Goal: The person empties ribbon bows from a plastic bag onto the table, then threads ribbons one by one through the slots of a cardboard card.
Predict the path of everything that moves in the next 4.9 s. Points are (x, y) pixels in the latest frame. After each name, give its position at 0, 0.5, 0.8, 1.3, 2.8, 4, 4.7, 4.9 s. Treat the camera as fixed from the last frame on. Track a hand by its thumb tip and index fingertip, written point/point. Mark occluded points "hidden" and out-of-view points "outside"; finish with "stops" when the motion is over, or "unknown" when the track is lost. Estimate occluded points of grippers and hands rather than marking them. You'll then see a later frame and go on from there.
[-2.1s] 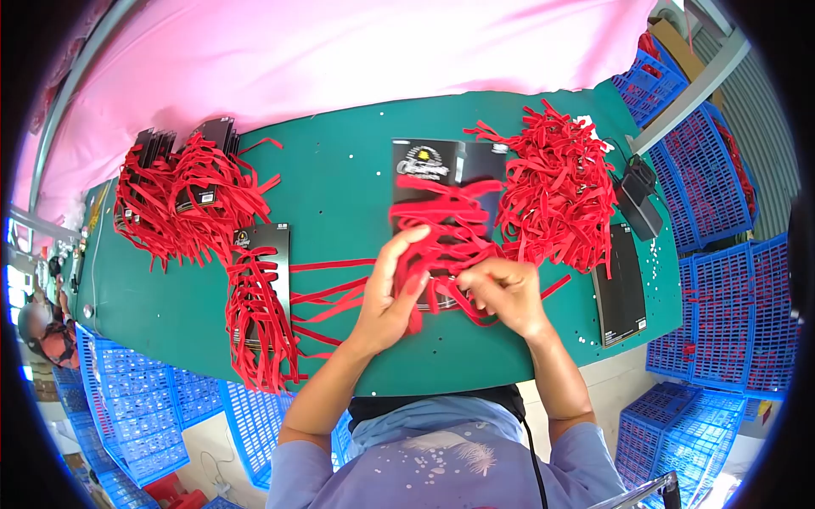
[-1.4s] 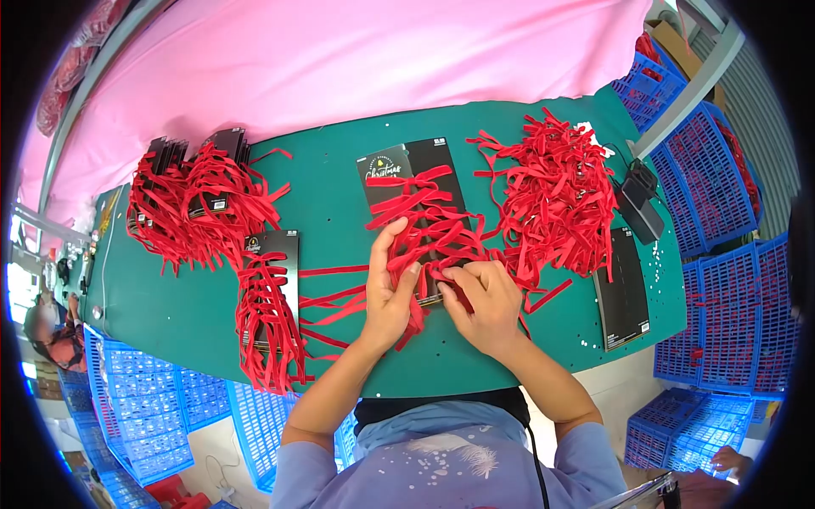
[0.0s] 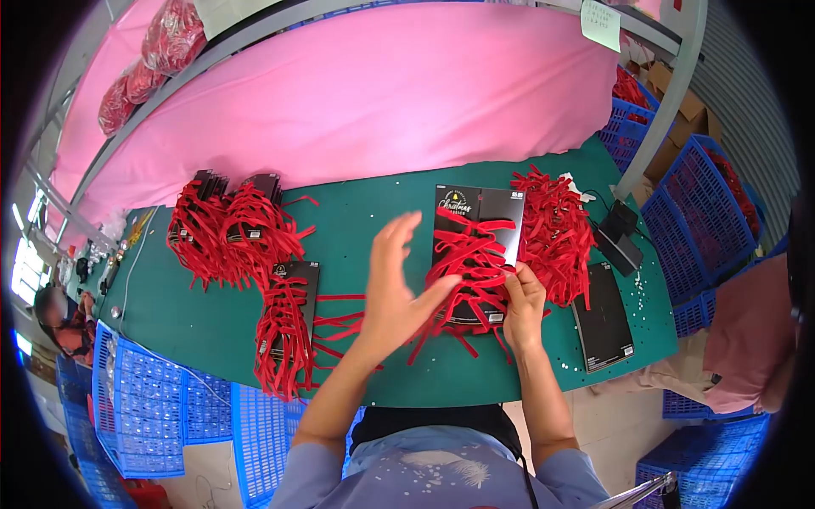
black card filled with red bows: (474, 261) (482, 254) (489, 254) (489, 253) (469, 264) (463, 265) (463, 266) (424, 263)
left hand: (445, 269)/(422, 218) (385, 260)/(365, 222) (458, 283)/(458, 269) (457, 283)/(454, 273) (452, 284)/(438, 235) (438, 279)/(436, 249) (462, 308)/(447, 275) (413, 303)/(389, 267)
right hand: (506, 273)/(499, 266) (522, 270)/(513, 264) (522, 270)/(515, 264) (519, 270)/(512, 264) (503, 279)/(495, 268) (498, 278)/(492, 268) (499, 274)/(490, 269) (472, 288)/(467, 289)

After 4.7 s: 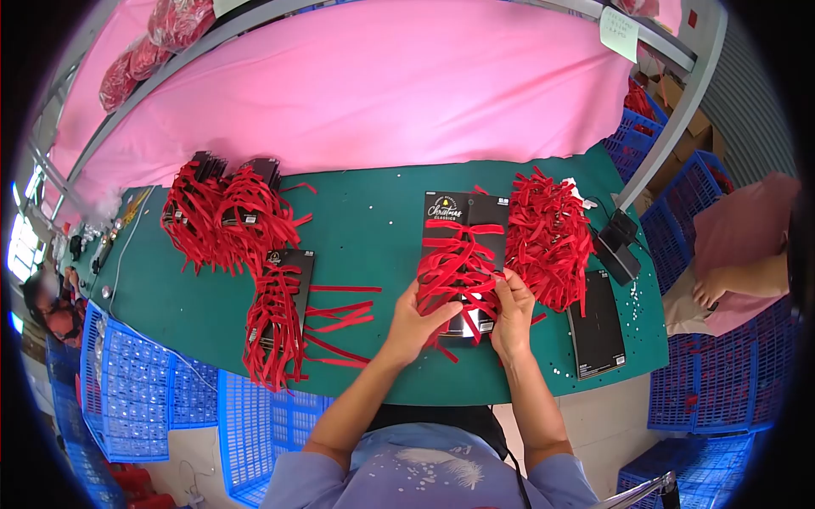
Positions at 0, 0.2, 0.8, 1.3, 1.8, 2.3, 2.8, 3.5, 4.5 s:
black card filled with red bows: (461, 265) (423, 259) (285, 301) stops
black Christmas backing card: (596, 323) (596, 323) (596, 323) (596, 323) (595, 324) (545, 322) (421, 295) (396, 287) (381, 297)
left hand: (459, 308)/(446, 273) (410, 300)/(387, 262) (259, 306)/(260, 295) (322, 307)/(319, 290) (446, 290)/(453, 287) (483, 332)/(492, 320) (394, 252)/(419, 253) (380, 243)/(395, 245) (379, 255)/(389, 242)
right hand: (498, 275)/(489, 270) (470, 287)/(465, 289) (443, 310)/(439, 312) (591, 311)/(612, 297) (578, 357)/(622, 320) (526, 387)/(585, 328) (418, 310)/(446, 281) (473, 294)/(476, 287) (554, 316)/(556, 314)

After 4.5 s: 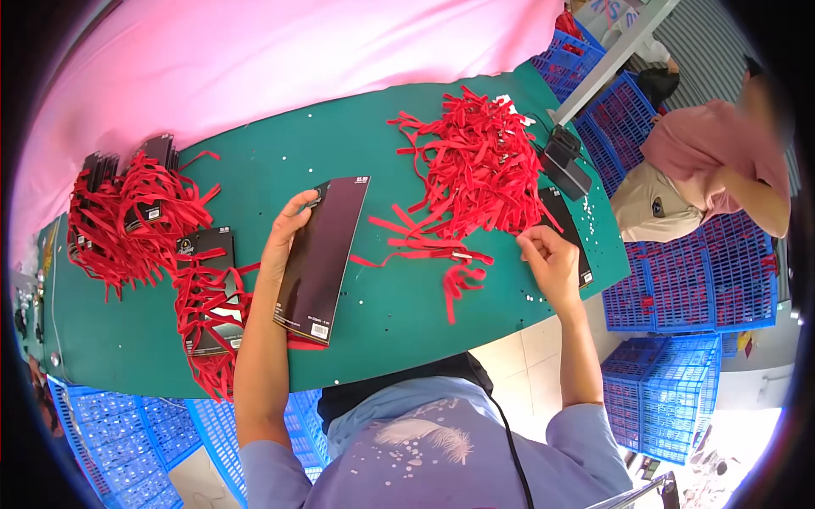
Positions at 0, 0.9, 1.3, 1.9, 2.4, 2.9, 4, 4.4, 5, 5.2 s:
black Christmas backing card: (321, 261) (359, 278) (360, 281) (334, 253) (361, 266) (370, 262) (374, 268) (364, 251) (366, 260) (366, 259)
red ribbon bow: (430, 247) (407, 236) (375, 235) (372, 223) (367, 222) (370, 241) (368, 253) (374, 232) (364, 247) (364, 246)
left hand: (307, 212)/(315, 194) (349, 235)/(364, 233) (359, 241)/(363, 233) (318, 221)/(319, 209) (353, 240)/(351, 238) (359, 241)/(358, 240) (360, 246)/(359, 247) (349, 234)/(317, 178) (353, 240)/(350, 212) (352, 242)/(353, 225)
right hand: (522, 244)/(524, 241) (428, 204)/(418, 204) (383, 224)/(372, 217) (392, 226)/(384, 213) (375, 229)/(367, 225) (380, 229)/(383, 227) (384, 240)/(401, 268) (384, 243)/(400, 256) (376, 254)/(395, 258) (376, 256)/(394, 258)

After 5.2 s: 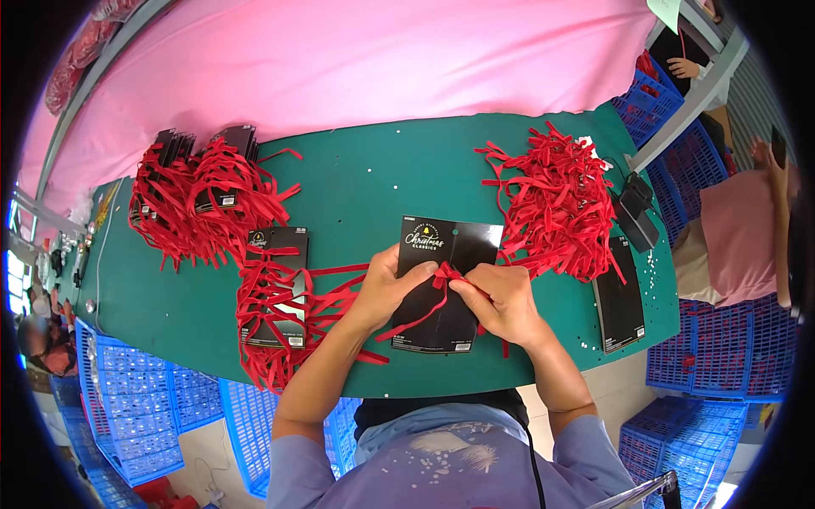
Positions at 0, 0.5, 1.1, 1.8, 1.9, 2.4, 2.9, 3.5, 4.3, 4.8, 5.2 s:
black Christmas backing card: (443, 286) (434, 312) (435, 303) (437, 298) (437, 298) (437, 298) (431, 300) (433, 303) (422, 315) (423, 308) (423, 305)
red ribbon bow: (444, 275) (447, 265) (460, 256) (435, 280) (435, 280) (438, 280) (430, 289) (425, 291) (413, 303) (423, 292) (425, 296)
right hand: (456, 287)/(472, 292) (462, 276)/(474, 291) (469, 268)/(487, 279) (450, 285)/(466, 293) (449, 287)/(466, 293) (460, 281)/(468, 299) (451, 295)/(461, 305) (445, 301)/(464, 308) (438, 314)/(450, 317) (444, 301)/(458, 309) (445, 302)/(463, 313)

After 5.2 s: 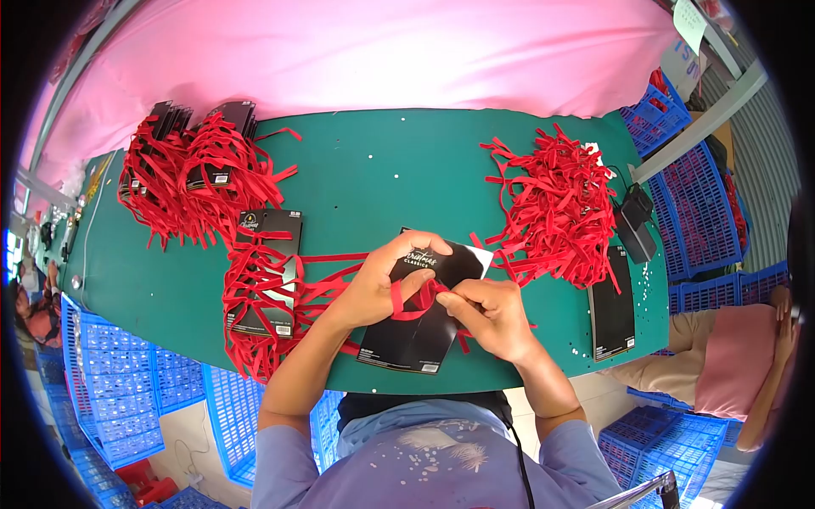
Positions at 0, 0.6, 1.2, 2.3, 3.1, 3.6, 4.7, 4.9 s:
black Christmas backing card: (422, 303) (418, 305) (420, 307) (424, 285) (448, 270) (452, 286) (400, 238) (401, 246)
red ribbon bow: (424, 293) (416, 298) (419, 298) (417, 260) (438, 253) (438, 254) (387, 191) (395, 195)
left hand: (430, 277)/(443, 251) (427, 272)/(430, 232) (430, 274)/(432, 234) (407, 239)/(411, 209) outside outside (368, 205)/(380, 191) (376, 203)/(381, 183)
right hand: (444, 301)/(461, 313) (443, 311)/(459, 314) (444, 310)/(458, 317) (469, 249)/(479, 216) (469, 253)/(458, 246) (470, 254)/(460, 249) (530, 266)/(532, 259) (517, 315)/(522, 310)

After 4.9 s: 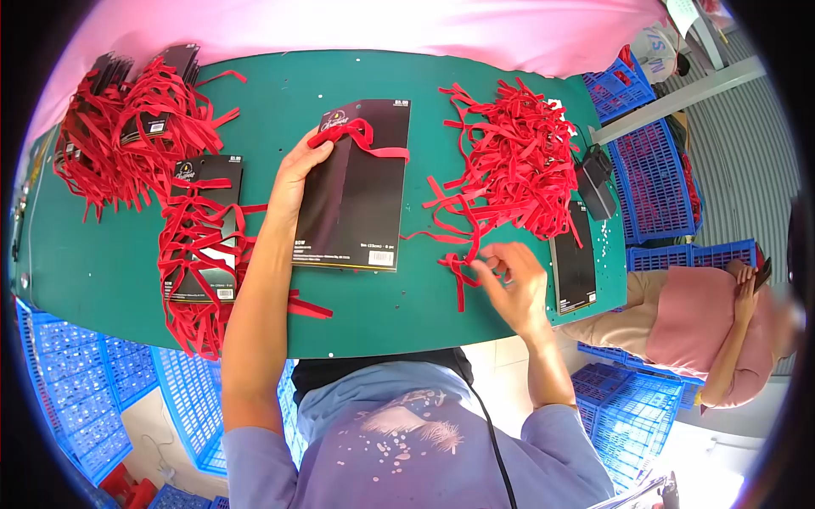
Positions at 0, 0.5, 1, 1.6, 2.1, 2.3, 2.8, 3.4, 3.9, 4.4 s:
black Christmas backing card: (354, 188) (362, 202) (405, 221) (423, 239) (413, 253) (402, 247) (408, 247) (411, 248) (403, 236) (408, 226)
red ribbon bow: (349, 132) (368, 153) (407, 184) (418, 199) (424, 211) (412, 209) (415, 204) (412, 203) (409, 200) (413, 190)
red ribbon bow: (462, 267) (460, 269) (432, 189) (439, 228) (434, 241) (434, 236) (425, 237) (436, 234) (435, 224) (432, 218)
left hand: (328, 140)/(333, 120) (342, 163)/(356, 166) (412, 210)/(415, 197) (414, 225)/(412, 231) (416, 237)/(414, 241) (414, 234)/(414, 238) (409, 233)/(406, 233) (409, 232)/(411, 231) (409, 222)/(413, 218) (410, 214)/(411, 205)
right hand: (484, 263)/(490, 258) (469, 269)/(472, 259) (435, 194)/(435, 185) (450, 220)/(466, 229) (441, 230)/(456, 254) (434, 210)/(436, 239) (427, 212)/(441, 233) (445, 216)/(444, 225) (445, 209)/(444, 211) (438, 216)/(439, 212)

